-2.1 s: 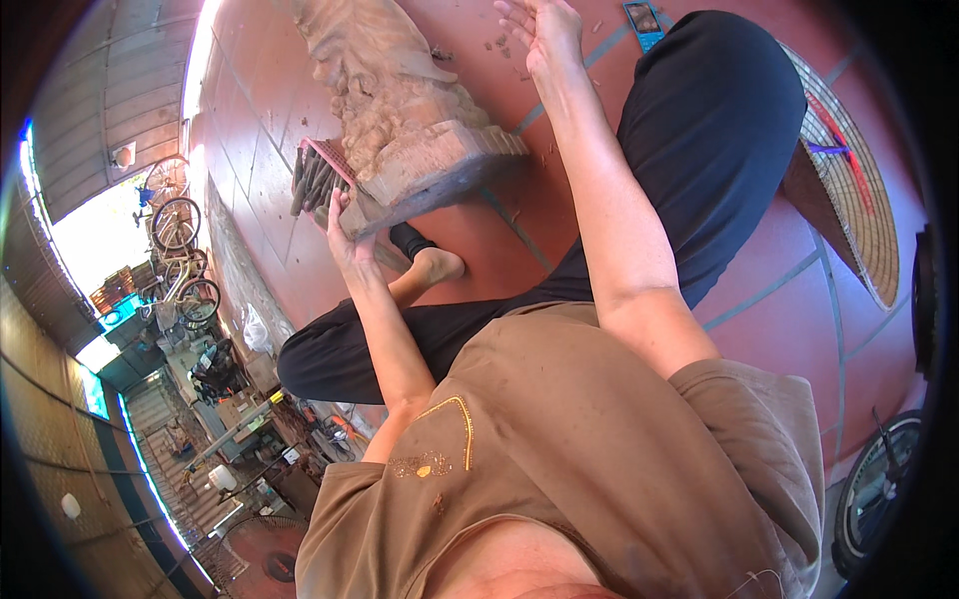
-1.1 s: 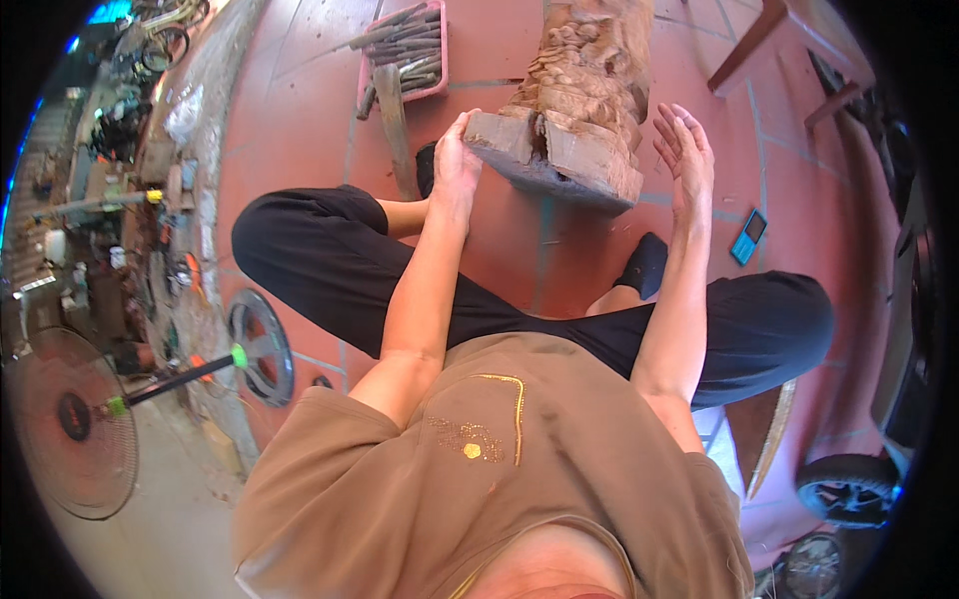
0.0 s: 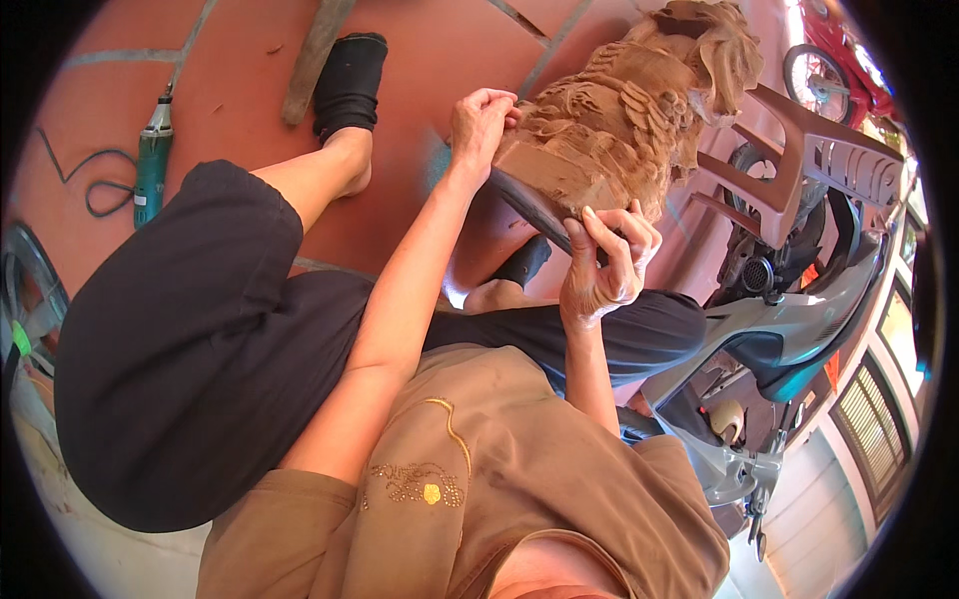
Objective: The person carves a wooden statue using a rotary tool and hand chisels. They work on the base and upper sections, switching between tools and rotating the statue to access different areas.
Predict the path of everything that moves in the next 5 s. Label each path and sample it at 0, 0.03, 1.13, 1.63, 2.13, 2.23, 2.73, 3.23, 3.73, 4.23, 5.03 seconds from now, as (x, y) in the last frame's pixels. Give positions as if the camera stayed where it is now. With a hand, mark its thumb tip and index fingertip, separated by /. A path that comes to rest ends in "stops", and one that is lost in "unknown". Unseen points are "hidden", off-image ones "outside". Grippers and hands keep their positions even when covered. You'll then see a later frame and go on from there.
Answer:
carved wooden statue: (622, 117) (621, 116) (644, 119) (669, 146) (693, 162) (694, 161) (697, 160) (681, 145) (684, 159) (694, 190) (648, 122)
wooden-handled hand chisel: outside outside outside outside outside outside outside outside outside (793, 243) (791, 227)
left hand: (506, 97)/(514, 99) (506, 97)/(514, 99) (527, 85)/(529, 83) (593, 106)/(587, 105) (501, 80)/(494, 72) (498, 65)/(490, 57) outside outside unknown
right hand: (558, 217)/(579, 212) (559, 218)/(579, 213) (614, 200)/(617, 199) (565, 236)/(572, 241) (553, 204)/(575, 192) (556, 202)/(570, 196) (562, 211)/(573, 196) (539, 220)/(559, 203) (546, 204)/(563, 198) (697, 208)/(699, 195) (660, 162)/(667, 146)

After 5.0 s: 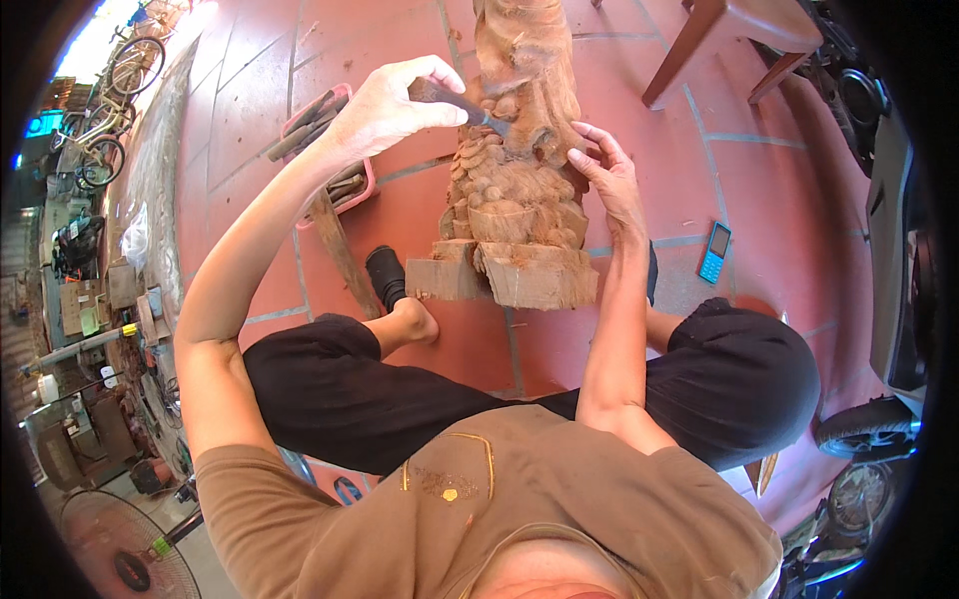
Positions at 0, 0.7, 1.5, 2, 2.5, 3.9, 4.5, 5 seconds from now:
wooden-handled hand chisel: (457, 105) (467, 77) (471, 94) (471, 58) (445, 60) (467, 65) (462, 8) (424, 17)
left hand: (453, 113)/(455, 96) (483, 85)/(479, 82) (503, 116)/(496, 116) (490, 83)/(480, 83) (469, 84)/(458, 89) (491, 81)/(484, 83) (476, 9)/(479, 13) (441, 16)/(444, 22)
right hand: (570, 152)/(575, 127) (570, 159)/(576, 129) (553, 153)/(559, 120) stops

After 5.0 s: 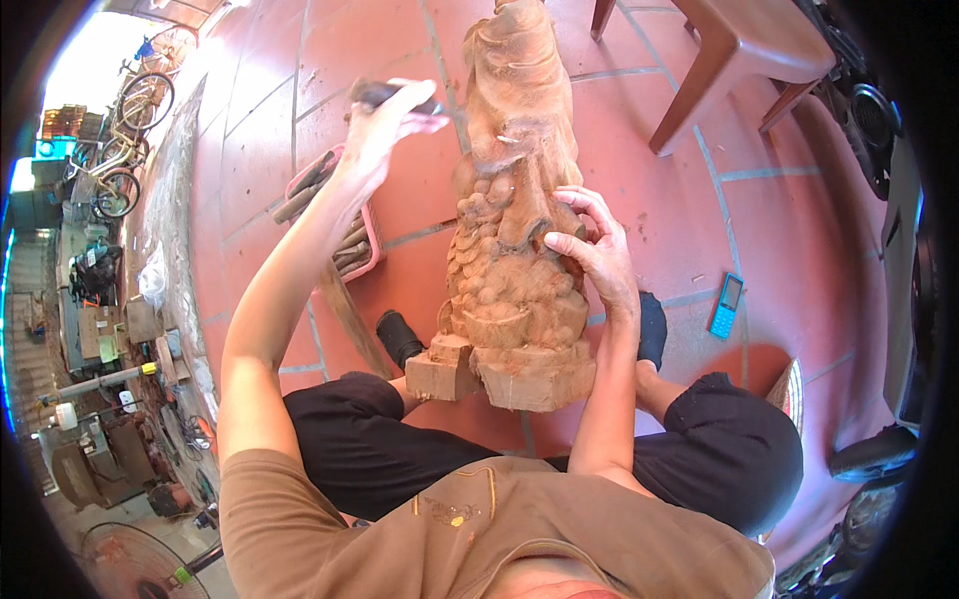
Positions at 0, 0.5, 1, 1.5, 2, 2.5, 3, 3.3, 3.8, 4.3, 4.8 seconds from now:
carved wooden statue: (518, 213) (509, 213) (508, 203) (505, 194) (517, 189) stops
wooden-handled hand chisel: (402, 99) (394, 116) (334, 118) (346, 101) (383, 107) (383, 96) (424, 40) stops
left hand: (424, 87)/(429, 92) (411, 100)/(413, 110) (344, 100)/(353, 108) (353, 81)/(362, 90) (390, 89)/(396, 99) (389, 77)/(396, 88) (448, 25)/(450, 30) (460, 18)/(459, 21) (456, 30)/(456, 36) (451, 20)/(452, 29) (444, 24)/(446, 31)
right hand: (547, 240)/(556, 203) (544, 205)/(563, 152) (527, 131)/(517, 129) (515, 137)/(495, 126) (517, 51)/(514, 43) (552, 20)/(573, 25) (534, 83)/(551, 56) (524, 69)/(542, 48) (516, 69)/(543, 41) stops

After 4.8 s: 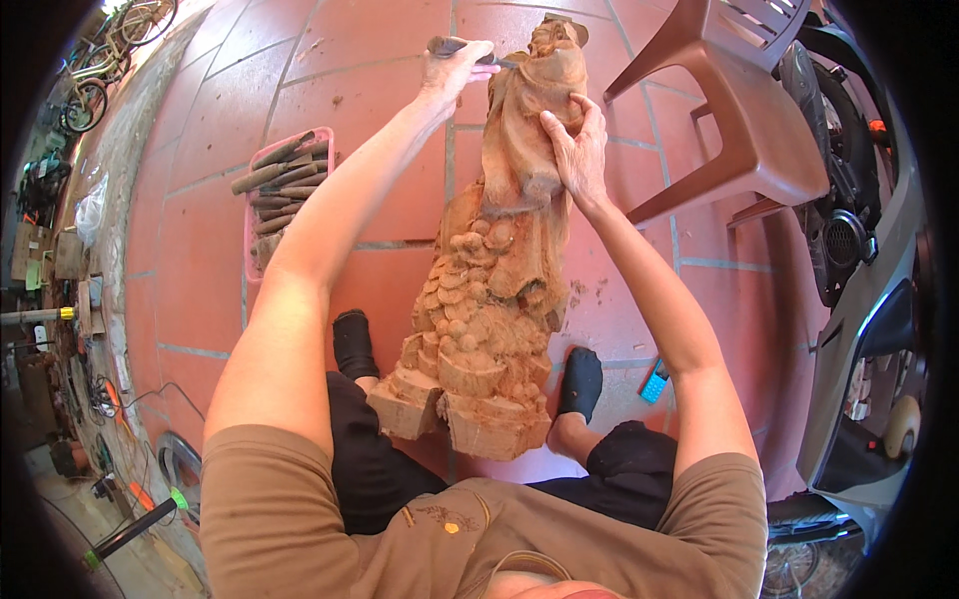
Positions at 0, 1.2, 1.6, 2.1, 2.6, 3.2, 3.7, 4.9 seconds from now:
wooden-handled hand chisel: (470, 54) (450, 98) (445, 108) (466, 84) (476, 86) (486, 104) (476, 91) (494, 98)
left hand: (491, 44)/(487, 52) (457, 73)/(461, 86) (458, 85)/(459, 99) (502, 81)/(496, 82) (503, 78)/(501, 83) (517, 104)/(513, 108) (513, 91)/(509, 95) (533, 113)/(525, 111)
right hand: (542, 115)/(575, 97) (547, 114)/(578, 97) (551, 115)/(580, 99) (558, 113)/(575, 100) (565, 113)/(574, 100) stops

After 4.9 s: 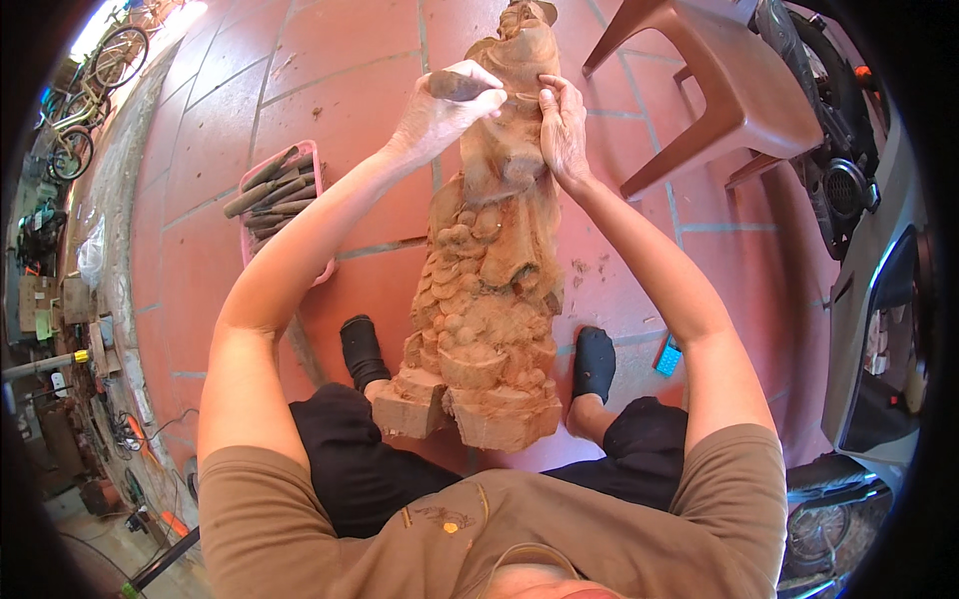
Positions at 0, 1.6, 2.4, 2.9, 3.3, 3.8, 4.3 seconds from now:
wooden-handled hand chisel: (462, 88) (459, 52) (456, 54) (461, 67) stops
left hand: (502, 98)/(495, 96) (501, 66)/(495, 65) (494, 61)/(490, 61) (499, 67)/(494, 68) (491, 62)/(488, 64) (492, 60)/(488, 62) (495, 68)/(493, 62)
right hand: (545, 94)/(542, 80) (552, 100)/(545, 90) (552, 97)/(545, 87) (551, 96)/(546, 87) (549, 97)/(546, 86) (550, 97)/(546, 86) (548, 99)/(557, 93)

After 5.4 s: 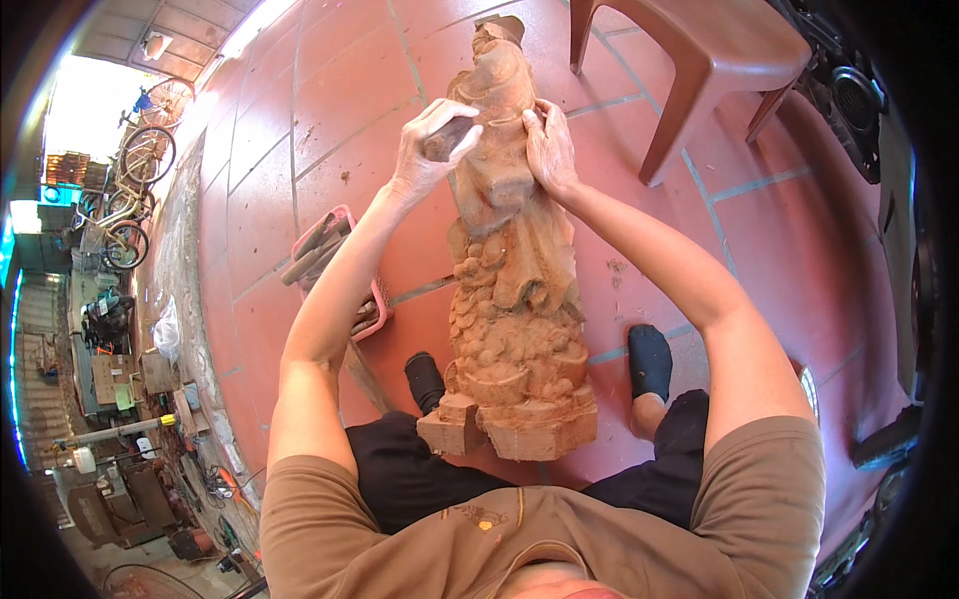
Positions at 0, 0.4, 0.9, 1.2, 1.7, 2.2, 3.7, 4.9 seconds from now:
wooden-handled hand chisel: (450, 135) (454, 128) (441, 115) (457, 123) (430, 114) (468, 124) (544, 104) (561, 92)
left hand: (479, 132)/(473, 115) (490, 126)/(480, 113) (478, 105)/(470, 103) (485, 114)/(478, 111) (471, 103)/(466, 104) (497, 113)/(490, 102) (480, 137)/(473, 121) (493, 161)/(493, 149)

